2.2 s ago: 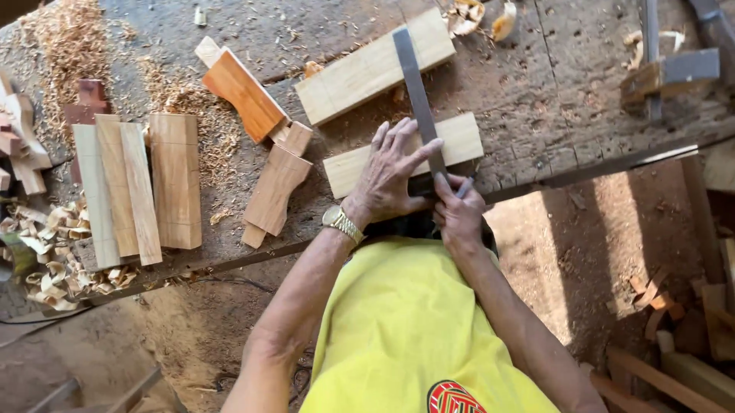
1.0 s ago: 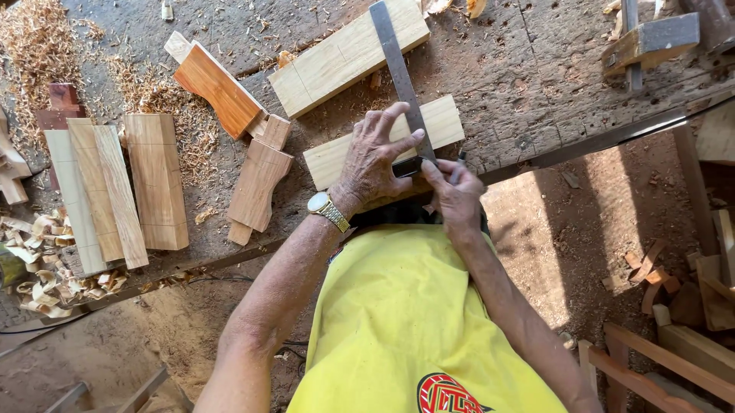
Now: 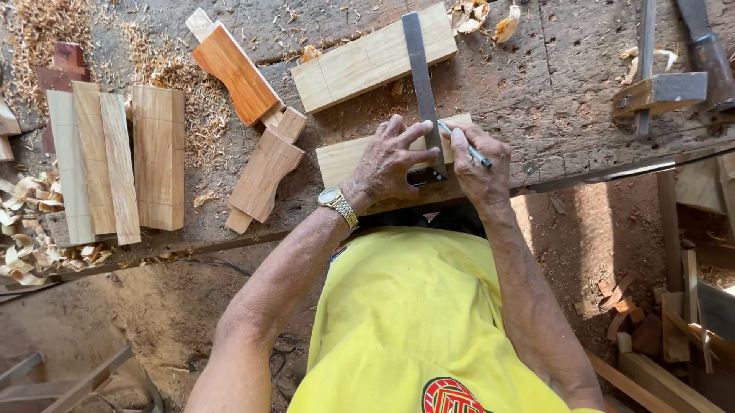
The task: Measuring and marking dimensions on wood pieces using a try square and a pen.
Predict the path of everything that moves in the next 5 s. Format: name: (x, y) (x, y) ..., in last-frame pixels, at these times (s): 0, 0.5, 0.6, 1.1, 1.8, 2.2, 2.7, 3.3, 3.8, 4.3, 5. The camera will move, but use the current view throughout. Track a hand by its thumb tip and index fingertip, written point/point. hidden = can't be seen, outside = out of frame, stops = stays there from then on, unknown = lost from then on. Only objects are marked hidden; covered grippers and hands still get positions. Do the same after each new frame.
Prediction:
metal try square with black handle: (424, 98) (425, 95) (412, 111) (399, 154) (393, 111) (386, 105) (380, 101) (381, 98) (379, 101) (382, 107) (383, 112)
pen: (465, 145) (526, 217) (500, 224) (380, 256) (329, 230) (333, 216) (331, 218) (332, 218) (334, 219) (329, 221) (289, 251)
left hand: (412, 189)/(435, 155) (413, 183)/(415, 170) (402, 190)/(401, 189) (395, 267)/(385, 250) (342, 211)/(347, 216) (340, 195)/(348, 197) (345, 195)/(350, 197) (344, 196)/(351, 197) (345, 195)/(352, 199) (346, 197)/(349, 201) (287, 226)/(312, 222)
right hand: (456, 132)/(444, 128) (512, 197)/(486, 202) (487, 208)/(476, 197) (374, 264)/(376, 236) (388, 217)/(386, 203) (392, 197)/(383, 183) (383, 197)/(377, 184) (391, 192)/(380, 178) (372, 201)/(336, 183) (377, 205)/(334, 182) (381, 204)/(345, 183)

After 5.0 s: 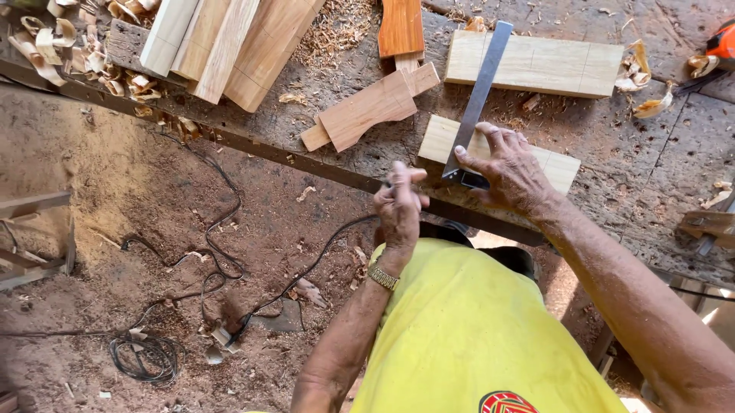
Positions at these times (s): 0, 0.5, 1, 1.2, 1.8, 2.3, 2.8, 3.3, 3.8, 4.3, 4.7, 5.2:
metal try square with black handle: (474, 108) (479, 103) (478, 105) (477, 109) (625, 189) (695, 153) stops
pen: (388, 190) (437, 160) (426, 191) (402, 211) hidden hidden (410, 135) hidden hidden hidden hidden hidden
pale rectangular wood block: (498, 156) (498, 156) (498, 156) (498, 156) (504, 170) (501, 154) (498, 150) (518, 174) (533, 175) (553, 188) stops
left hand: (406, 166)/(425, 174) (451, 133)/(455, 141) (444, 168)/(444, 180) (405, 192)/(418, 208) (432, 180)/(456, 127) (449, 185)/(445, 138) (443, 162)/(432, 126) (457, 192)/(462, 143) (472, 189)/(466, 133) (478, 195)/(477, 144) (475, 201)/(476, 149) (475, 208)/(474, 158)
right hand: (475, 190)/(457, 154) (477, 193)/(460, 155) (476, 195)/(463, 156) (482, 190)/(464, 155) (587, 235)/(596, 224) (618, 379)/(555, 403) unknown

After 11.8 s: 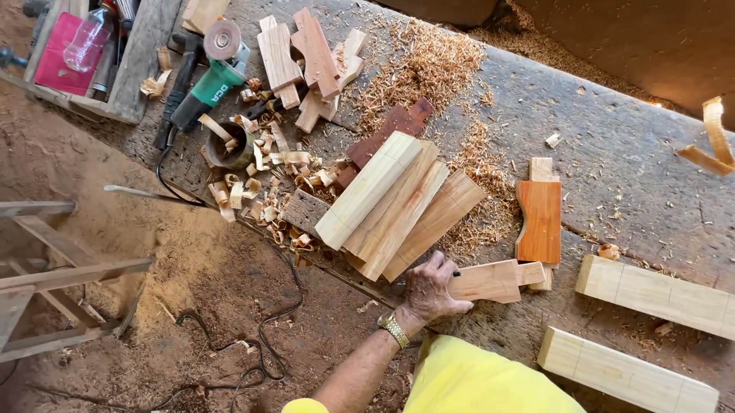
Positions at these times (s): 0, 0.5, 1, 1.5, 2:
pen: (450, 274) (486, 299) (526, 327) hidden hidden
pale rectangular wood block: (627, 374) (627, 374) (642, 396) (683, 406) (705, 408)
left hand: (467, 299)/(455, 273) (485, 302)/(459, 246) (544, 392)/(576, 337) (595, 405)/(595, 359) outside/(615, 370)
right hand: (687, 369)/(698, 386) (688, 400)/outside outside outside outside

